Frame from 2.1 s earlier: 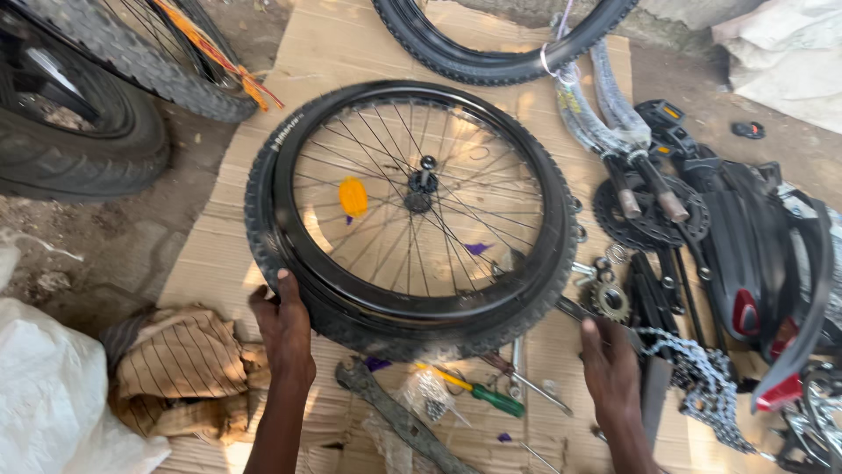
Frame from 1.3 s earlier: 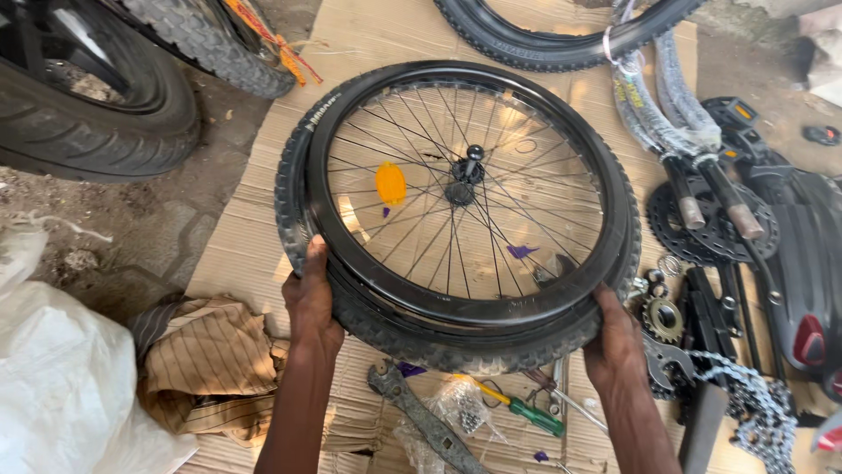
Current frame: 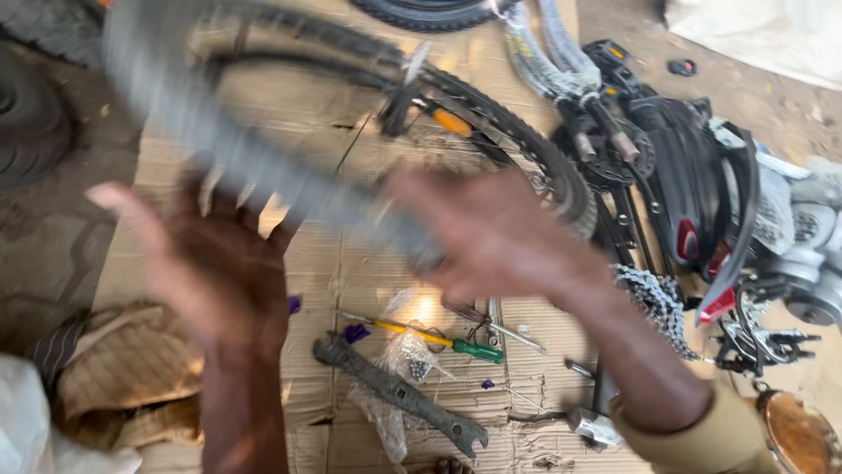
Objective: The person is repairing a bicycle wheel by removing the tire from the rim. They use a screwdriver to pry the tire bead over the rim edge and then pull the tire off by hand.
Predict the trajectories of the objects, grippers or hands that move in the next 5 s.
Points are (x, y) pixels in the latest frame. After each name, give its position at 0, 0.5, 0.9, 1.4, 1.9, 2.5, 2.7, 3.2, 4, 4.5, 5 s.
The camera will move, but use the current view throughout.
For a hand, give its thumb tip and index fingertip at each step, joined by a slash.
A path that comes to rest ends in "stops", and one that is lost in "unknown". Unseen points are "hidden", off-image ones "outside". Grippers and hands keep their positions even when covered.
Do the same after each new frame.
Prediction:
bicycle wheel with black tire and orange reflector: (362, 125) (419, 162) (405, 166) (411, 161) (391, 140) (390, 132) (389, 132) (389, 139) (381, 137) (383, 144) (383, 147)
left hand: (133, 209)/(218, 155) (281, 214)/(295, 205) (260, 228)/(266, 240) (324, 256)/(282, 265) (286, 199)/(248, 216) (359, 247)/(332, 244) (358, 247)/(328, 245) (362, 249)/(330, 248) (356, 246)/(328, 244) (358, 245)/(329, 246) (358, 247)/(329, 251)
right hand: (427, 252)/(408, 199) (389, 333)/(373, 288) (507, 269)/(504, 264) (499, 266)/(492, 252) (411, 239)/(398, 234) (384, 233)/(418, 241) (382, 232)/(403, 242) (387, 235)/(416, 241) (392, 232)/(390, 237) (389, 230)/(392, 232) (388, 235)/(392, 242)

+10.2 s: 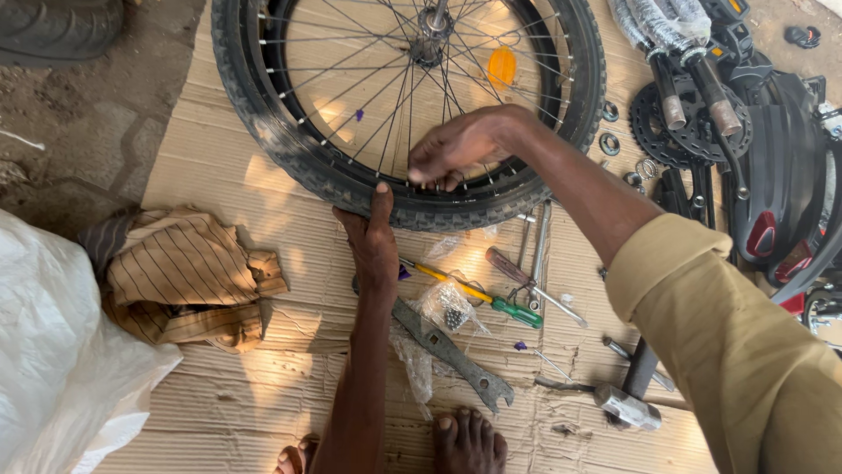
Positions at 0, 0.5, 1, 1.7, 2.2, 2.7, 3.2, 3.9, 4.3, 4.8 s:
left hand: (381, 188)/(348, 186) (381, 191)/(348, 187) (382, 190)/(347, 186) (385, 190)/(349, 184) (386, 190)/(347, 182) (384, 194)/(350, 179) (384, 195)/(352, 179) (385, 193)/(353, 178) (388, 192)/(353, 180) (393, 193)/(331, 186)
right hand: (412, 175)/(418, 186) (418, 183)/(418, 189) (413, 181)/(423, 187) (410, 174)/(418, 182) (420, 175)/(414, 182) (411, 172)/(418, 182) (418, 177)/(415, 187) (417, 176)/(418, 187) (421, 174)/(415, 183) (529, 181)/(525, 179)

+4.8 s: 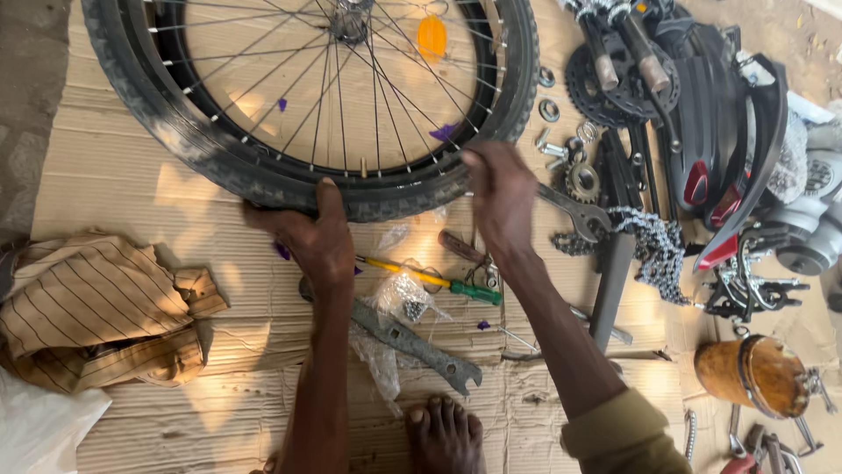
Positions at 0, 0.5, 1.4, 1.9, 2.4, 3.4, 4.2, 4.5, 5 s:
bicycle wheel with black tire and orange reflector: (322, 39) (328, 43) (320, 45) (326, 34) (332, 32) (328, 73) (328, 64) stops
thin metal pin tool: (517, 340) (517, 340) (494, 253) (476, 187) (365, 118) (356, 143) (353, 132) (353, 122) (348, 133)
left hand: (325, 185)/(254, 185) (372, 167)/(364, 161) (371, 174)/(354, 163) (402, 194)/(352, 149) (410, 209)/(351, 168) (404, 206)/(350, 182) (348, 160)/(348, 165) (348, 164)/(348, 164) (348, 162)/(343, 173)
right hand: (470, 156)/(465, 154) (507, 236)/(511, 227) (527, 335)/(528, 337) (473, 196)/(471, 154) (364, 115)/(359, 86) (358, 131)/(352, 112) (360, 124)/(350, 105) (358, 102)/(343, 103) (355, 117)/(350, 128)

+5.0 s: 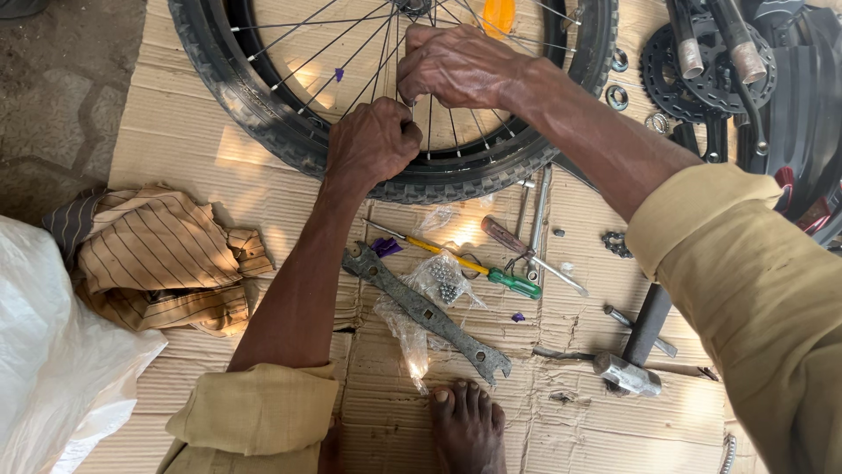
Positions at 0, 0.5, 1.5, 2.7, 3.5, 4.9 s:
bicycle wheel with black tire and orange reflector: (399, 26) (397, 25) (393, 19) (398, 6) outside (381, 7)
thin metal pin tool: (412, 105) (414, 118) (412, 113) (416, 118) (412, 120) (403, 130)
left hand: (407, 136)/(402, 146) (403, 122)/(399, 130) (417, 145)/(403, 143) (297, 120)/(299, 127) (261, 108)/(259, 107) (314, 150)/(305, 149)
right hand: (421, 90)/(414, 101) (424, 93)/(414, 107) (423, 100)/(407, 108) (423, 102)/(411, 111) (428, 96)/(405, 111) (425, 97)/(399, 117)

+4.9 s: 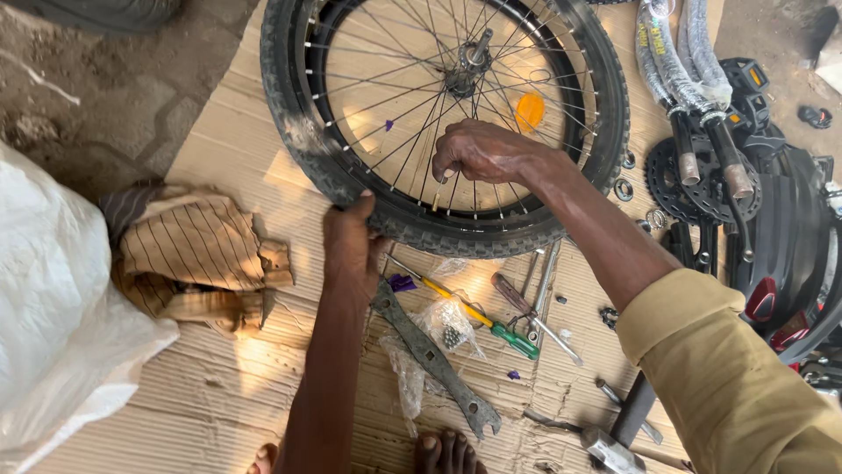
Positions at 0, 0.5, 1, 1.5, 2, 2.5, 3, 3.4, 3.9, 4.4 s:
bicycle wheel with black tire and orange reflector: (447, 92) (453, 91) (456, 93) (464, 86) (468, 84) (469, 86) (470, 81) (466, 85) (467, 94) (469, 74)
left hand: (369, 188)/(356, 188) (374, 196)/(365, 204) (422, 226)/(390, 218) (321, 104)/(310, 147) (300, 77)/(320, 110) (293, 47)/(309, 96) (291, 38)/(304, 88) (290, 34)/(308, 78) (341, 147)/(320, 170) (358, 127)/(323, 126)
right hand: (464, 165)/(439, 177) (465, 165)/(439, 176) (464, 168)/(443, 177) (474, 162)/(450, 178) (474, 167)/(448, 177) (472, 163)/(449, 181) (468, 164)/(446, 177) (468, 163)/(443, 177) (538, 198)/(528, 180) (573, 271)/(569, 263)

